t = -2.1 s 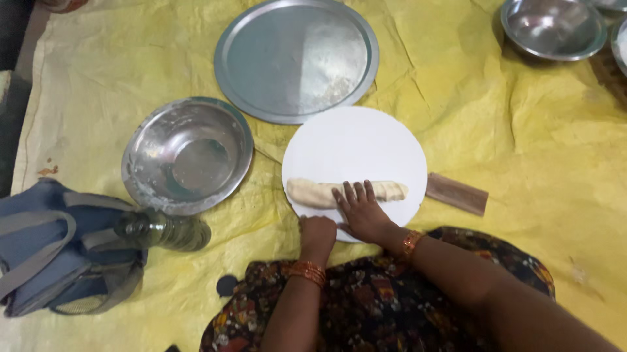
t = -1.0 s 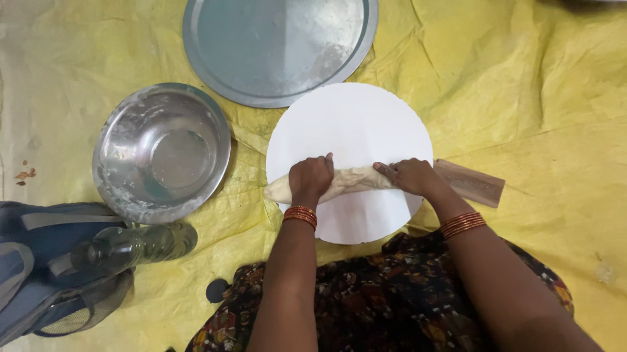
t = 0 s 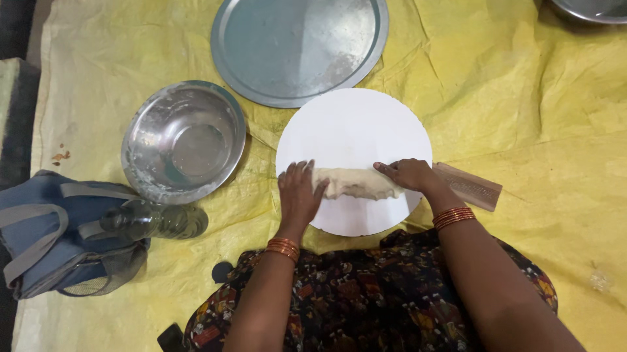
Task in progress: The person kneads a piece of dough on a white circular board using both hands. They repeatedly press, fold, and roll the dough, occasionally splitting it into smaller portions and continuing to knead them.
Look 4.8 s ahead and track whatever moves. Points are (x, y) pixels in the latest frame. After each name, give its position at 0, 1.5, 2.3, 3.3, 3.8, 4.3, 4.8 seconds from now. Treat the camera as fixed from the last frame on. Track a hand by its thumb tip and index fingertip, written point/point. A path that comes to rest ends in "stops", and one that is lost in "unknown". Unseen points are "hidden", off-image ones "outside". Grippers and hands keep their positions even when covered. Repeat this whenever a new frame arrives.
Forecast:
pale dough: (343, 183) (338, 177) (333, 190) (340, 180) (344, 175) stops
left hand: (329, 177)/(311, 158) (362, 162)/(347, 173) (376, 228)/(349, 187) (323, 165)/(310, 174) (325, 204)/(308, 178) (355, 193)/(335, 162) (351, 175)/(330, 172)
right hand: (375, 165)/(392, 177) (375, 166)/(394, 178) (374, 167)/(389, 153) (353, 191)/(362, 172) (370, 194)/(373, 177) (349, 185)/(352, 159) (345, 167)/(361, 159)

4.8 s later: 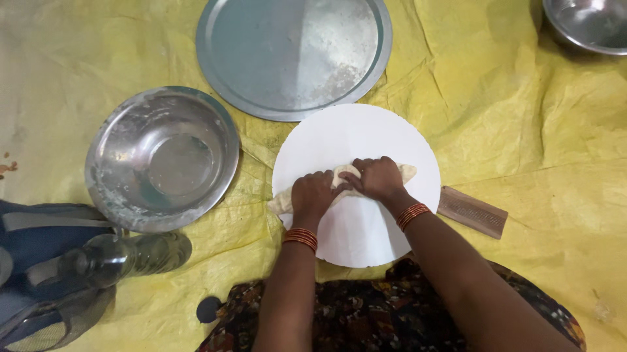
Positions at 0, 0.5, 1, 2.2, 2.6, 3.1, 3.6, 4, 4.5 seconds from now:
pale dough: (342, 181) (347, 199) (348, 218) (350, 211) (351, 211) (348, 213) (349, 206) (341, 211) (340, 209)
left hand: (349, 187)/(326, 182) (361, 238)/(345, 189) (356, 245)/(348, 222) (356, 242)/(350, 209) (359, 245)/(353, 207) (363, 247)/(354, 208) (360, 257)/(347, 210) (374, 255)/(355, 206) (347, 221)/(352, 215)
right hand: (343, 178)/(358, 170) (350, 226)/(359, 181) (387, 205)/(381, 194) (340, 154)/(354, 159) (348, 174)/(354, 169) (345, 199)/(359, 180) (332, 153)/(348, 153) (355, 213)/(356, 193) (345, 199)/(354, 186)

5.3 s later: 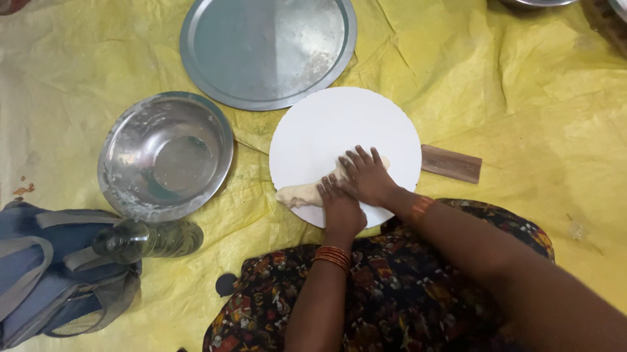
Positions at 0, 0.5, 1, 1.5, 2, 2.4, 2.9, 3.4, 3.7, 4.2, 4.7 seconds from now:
pale dough: (333, 183) (335, 181) (325, 193) (332, 141) (330, 164) (342, 162) (344, 167) (348, 162) (349, 167) (326, 180) (332, 171)
left hand: (353, 203)/(342, 177) (345, 190)/(338, 181) (379, 202)/(378, 172) (343, 124)/(323, 120) (287, 185)/(259, 177) (339, 205)/(320, 170) (343, 222)/(325, 182) (351, 216)/(329, 182) (339, 206)/(331, 181) (334, 206)/(331, 209) (336, 207)/(333, 208)
right hand: (339, 182)/(341, 157) (376, 149)/(361, 160) (391, 124)/(383, 129) (398, 114)/(389, 120) (400, 112)/(391, 116) (387, 129)/(384, 128) (377, 153)/(380, 150) (378, 125)/(383, 116) (362, 132)/(378, 116) (327, 176)/(317, 156) (311, 141)/(320, 137)

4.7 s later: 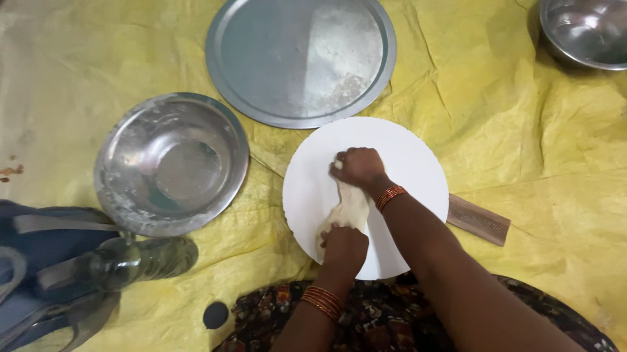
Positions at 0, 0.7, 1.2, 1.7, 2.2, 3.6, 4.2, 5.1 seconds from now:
pale dough: (351, 203) (357, 209) (355, 209) (354, 209) (366, 213) (373, 224) (373, 200) (395, 170)
left hand: (350, 244)/(346, 243) (349, 239)/(348, 221) (349, 245)/(344, 243) (354, 239)/(349, 240) (355, 244)/(351, 214) (382, 257)/(364, 215) (344, 269)/(320, 237) (330, 254)/(324, 252)
right hand: (333, 168)/(342, 164) (375, 228)/(376, 216) (334, 187)/(347, 182) (338, 192)/(347, 179) (387, 253)/(373, 217) (381, 236)/(380, 212) (421, 184)/(422, 170) (366, 165)/(377, 137)

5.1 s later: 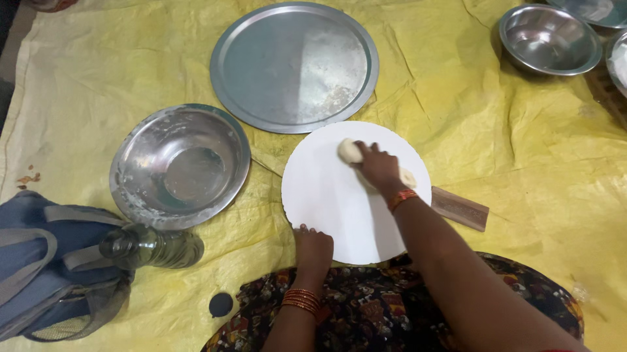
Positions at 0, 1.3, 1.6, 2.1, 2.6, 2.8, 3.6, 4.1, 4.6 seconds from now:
pale dough: (375, 169) (361, 190) (357, 178) (358, 174) (372, 210) (372, 204) (369, 199) (381, 210) (365, 196)
left hand: (321, 246)/(315, 247) (320, 243)/(319, 249) (321, 243)/(318, 245) (323, 245)/(319, 249) (327, 264)/(319, 257) (323, 243)/(322, 244) (328, 255)/(324, 254) (331, 258)/(322, 256) (324, 248)/(323, 255)
right hand: (350, 165)/(358, 142) (324, 223)/(331, 181) (318, 205)/(320, 176) (321, 196)/(331, 172) (342, 224)/(347, 209) (318, 222)/(319, 212) (324, 228)/(324, 205) (329, 233)/(325, 223) (310, 184)/(321, 188)

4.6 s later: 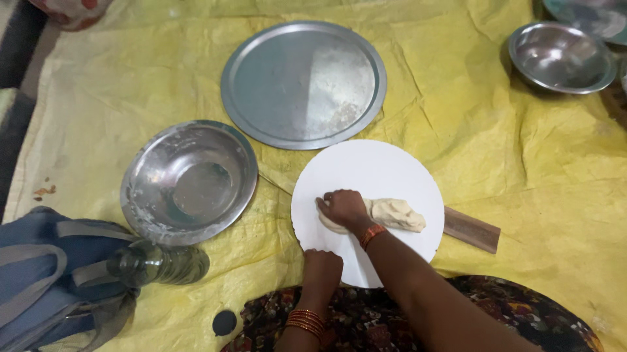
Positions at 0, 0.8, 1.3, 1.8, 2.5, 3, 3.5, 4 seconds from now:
pale dough: (372, 213) (371, 231) (362, 222) (358, 204) (361, 232) (355, 235) (345, 224) (347, 228)
left hand: (331, 266)/(330, 273) (340, 276)/(329, 271) (334, 275)/(329, 273) (329, 268)/(329, 274) (345, 277)/(338, 275) (332, 252)/(331, 224) (330, 257)/(322, 220) (352, 249)/(342, 215)
right hand: (317, 201)/(328, 204) (340, 234)/(336, 206) (339, 238)/(346, 203) (332, 204)/(355, 199) (360, 252)/(356, 219) (364, 246)/(361, 224) (355, 260)/(347, 215) (349, 251)/(351, 216)

